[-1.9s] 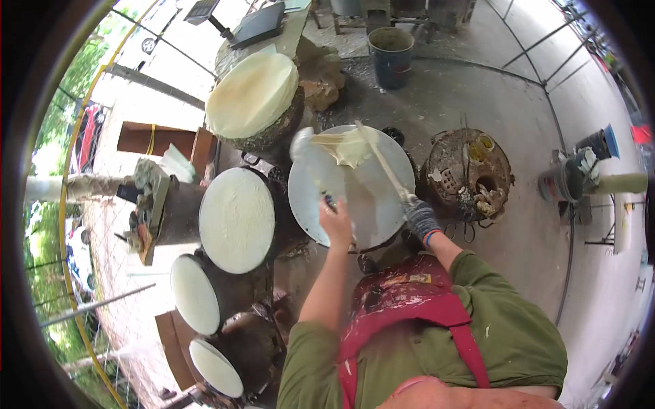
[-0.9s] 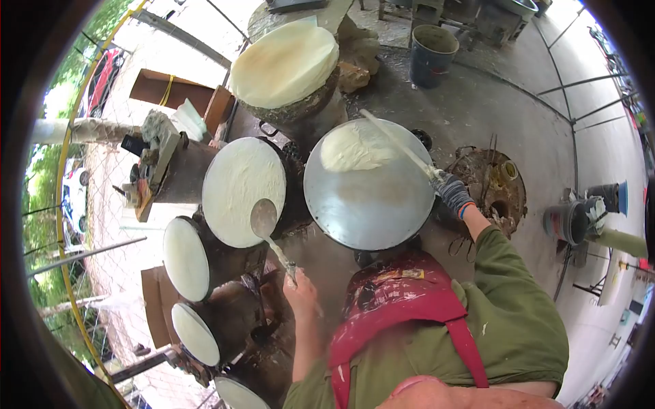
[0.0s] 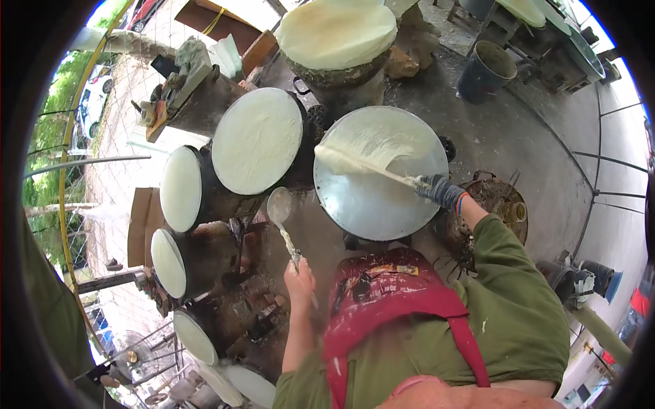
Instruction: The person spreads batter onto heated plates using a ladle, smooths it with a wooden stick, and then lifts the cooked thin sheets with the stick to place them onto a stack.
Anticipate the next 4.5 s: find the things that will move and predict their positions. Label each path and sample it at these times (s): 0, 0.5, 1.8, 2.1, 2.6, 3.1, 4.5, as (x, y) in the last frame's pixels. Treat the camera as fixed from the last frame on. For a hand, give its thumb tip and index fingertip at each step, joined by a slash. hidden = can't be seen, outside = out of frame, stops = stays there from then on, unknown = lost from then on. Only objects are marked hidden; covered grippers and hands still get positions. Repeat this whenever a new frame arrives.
metal ladle: (288, 239) (299, 202) (246, 286) (270, 285) (305, 284) (319, 290) (382, 218)
long flat wooden stick: (370, 168) (382, 177) (372, 214) (405, 203) (418, 200) (404, 137) (394, 225)
left hand: (302, 258)/(308, 262) (308, 229)/(303, 230) (263, 306)/(265, 306) (287, 305)/(291, 304) (322, 306)/(326, 304) (336, 309)/(339, 310) (384, 220)/(388, 226)
right hand: (419, 190)/(418, 183) (435, 182)/(434, 174) (365, 250)/(371, 245) (407, 241)/(409, 242) (427, 240)/(429, 229) (431, 166)/(438, 156) (411, 255)/(405, 253)

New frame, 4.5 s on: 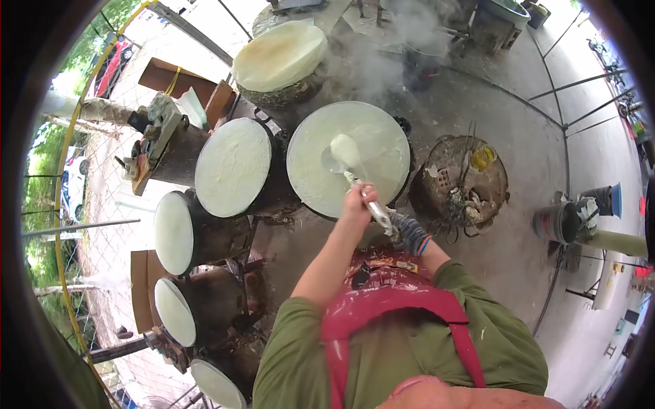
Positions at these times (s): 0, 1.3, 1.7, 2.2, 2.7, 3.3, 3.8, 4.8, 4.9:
metal ladle: (353, 181) (204, 399) outside outside outside outside outside outside outside
long flat wooden stick: (368, 189) (190, 314) (190, 318) (176, 370) (153, 361) outside outside outside outside
thin round cooked sheet: (175, 311) (175, 311) (175, 311) (175, 319) (175, 312) (146, 374) (209, 401) outside outside
thin round cooked sheet: (218, 384) (218, 384) (218, 384) (218, 384) (218, 384) (218, 384) (206, 394) outside outside
left hand: (355, 182)/(361, 186) (214, 405)/(215, 399) outside outside outside outside outside outside outside
right hand: (394, 211)/(388, 212) (210, 310)/(208, 300) (195, 303)/(193, 297) (184, 361)/(179, 352) (153, 337)/(150, 336) (154, 395)/(154, 396) outside outside outside

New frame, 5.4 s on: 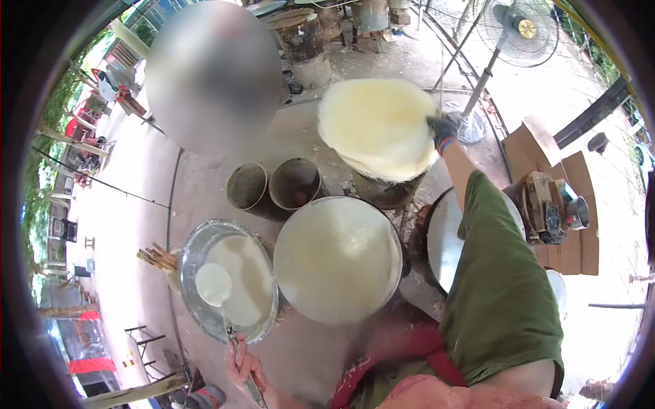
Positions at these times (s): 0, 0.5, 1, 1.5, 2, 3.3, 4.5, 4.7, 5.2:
metal ladle: (224, 315) (191, 326) (316, 289) (530, 253) (465, 211) (414, 272) (440, 264) (440, 294) (392, 277)
long flat wooden stick: (441, 82) (448, 136) (483, 268) (532, 267) (508, 243) (501, 227) (488, 245) (487, 273) (439, 266)
thin round cooked sheet: (377, 125) (388, 136) stops
left hand: (228, 349)/(239, 339) (211, 363)/(217, 350) (314, 320)/(329, 319) (526, 263)/(526, 271) (469, 242)/(464, 234) (419, 301)/(414, 308) (437, 289)/(427, 290) (434, 322)/(425, 320) (392, 317)/(391, 311)
right hand: (427, 118)/(433, 115) (437, 168)/(443, 159) (479, 320)/(488, 307) (522, 311)/(526, 305) (502, 285)/(500, 282) (517, 255)/(512, 254) (515, 260)/(511, 257) (519, 289)/(513, 284) (438, 292)/(437, 288)

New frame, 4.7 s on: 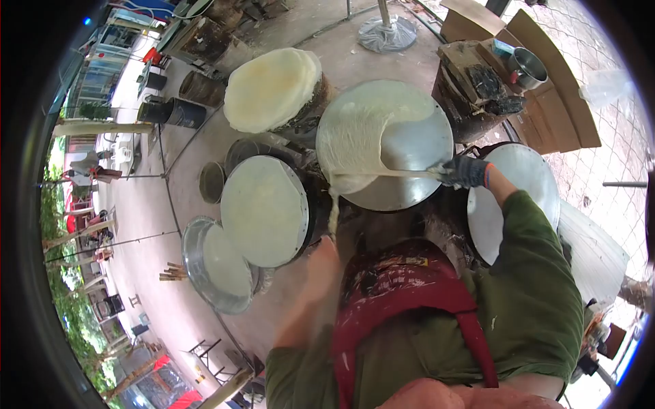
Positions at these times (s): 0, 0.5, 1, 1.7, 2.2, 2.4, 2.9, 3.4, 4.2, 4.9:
metal ladle: (334, 213) (252, 214) (255, 241) (306, 243) (301, 253) (309, 239) (325, 214) (373, 169) (285, 245) (227, 261)
long flat wooden stick: (389, 173) (336, 183) (375, 180) (407, 186) (378, 103) (454, 150) (424, 161) (426, 175) (390, 202) (267, 277)
left hand: (335, 243)/(328, 243) (267, 248)/(270, 243) (273, 269)/(276, 264) (320, 272)/(323, 271) (319, 279)/(322, 280) (328, 268)/(332, 269) (343, 239)/(346, 242) (379, 178)/(377, 186) (276, 266)/(286, 270) (227, 273)/(229, 273)
right hand: (442, 181)/(436, 176) (345, 210)/(349, 206) (397, 226)/(398, 218) (437, 211)/(439, 210) (415, 138)/(424, 131) (447, 187)/(446, 181) (456, 198)/(451, 197) (441, 224)/(438, 216) (419, 235)/(420, 224) (283, 317)/(287, 315)

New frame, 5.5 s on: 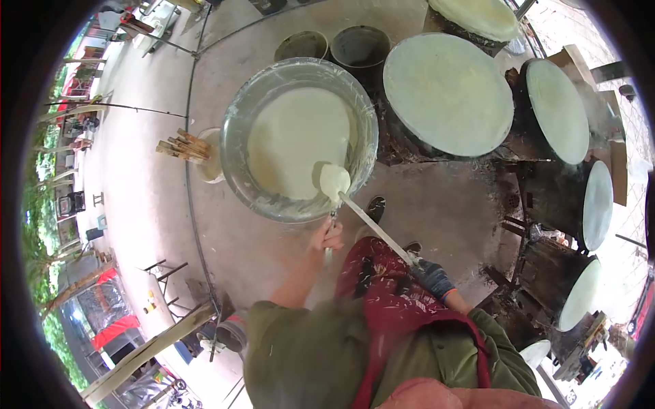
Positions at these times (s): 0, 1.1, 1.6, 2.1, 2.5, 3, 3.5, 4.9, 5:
metal ladle: (334, 204) (513, 157) (624, 252) (620, 223) (624, 174) (619, 167) (613, 175) (604, 187) (601, 197)
long flat wooden stick: (378, 230) (539, 226) (577, 278) (608, 245) (611, 238) (608, 213) (607, 205) (608, 216) (603, 221)
left hand: (329, 219)/(338, 229) (488, 177)/(493, 194) (621, 247)/(617, 257) (617, 231)/(613, 228) (618, 186)/(617, 182) (614, 179)/(610, 178) (609, 189)/(607, 191) (600, 198)/(599, 193) (597, 208)/(595, 202)
right hand: (413, 272)/(414, 263) (517, 282)/(521, 273) (552, 301)/(554, 300) (597, 259)/(596, 259) (602, 244)/(598, 244) (600, 236)/(597, 234) (601, 237)/(600, 236) (608, 244)/(604, 242) (603, 253)/(600, 251)

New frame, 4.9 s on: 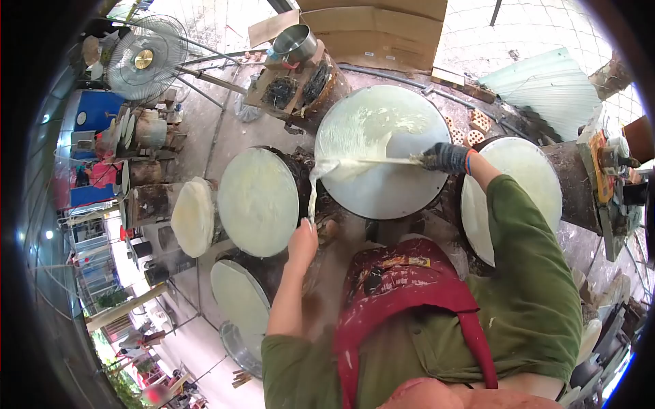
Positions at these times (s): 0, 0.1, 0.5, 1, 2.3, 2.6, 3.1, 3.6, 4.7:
metal ladle: (313, 197) (321, 214) (290, 224) (260, 237) (318, 245) (327, 244) (385, 144) (360, 187) (532, 335)
long flat wooden stick: (379, 161) (382, 178) (343, 204) (380, 185) (409, 105) (454, 186) (426, 178) (387, 202) (573, 315)
left hand: (316, 226)/(309, 228) (321, 244)/(314, 245) (295, 254)/(294, 252) (271, 264)/(274, 264) (328, 275)/(332, 277) (337, 272)/(340, 274) (383, 156)/(384, 165) (363, 195)/(366, 203) (511, 339)/(511, 352)
right hand: (426, 168)/(427, 165) (436, 185)/(437, 182) (361, 224)/(356, 221) (365, 226)/(370, 224) (430, 139)/(439, 139) (442, 216)/(440, 210) (442, 226)/(437, 223) (382, 235)/(379, 232) (546, 352)/(552, 347)

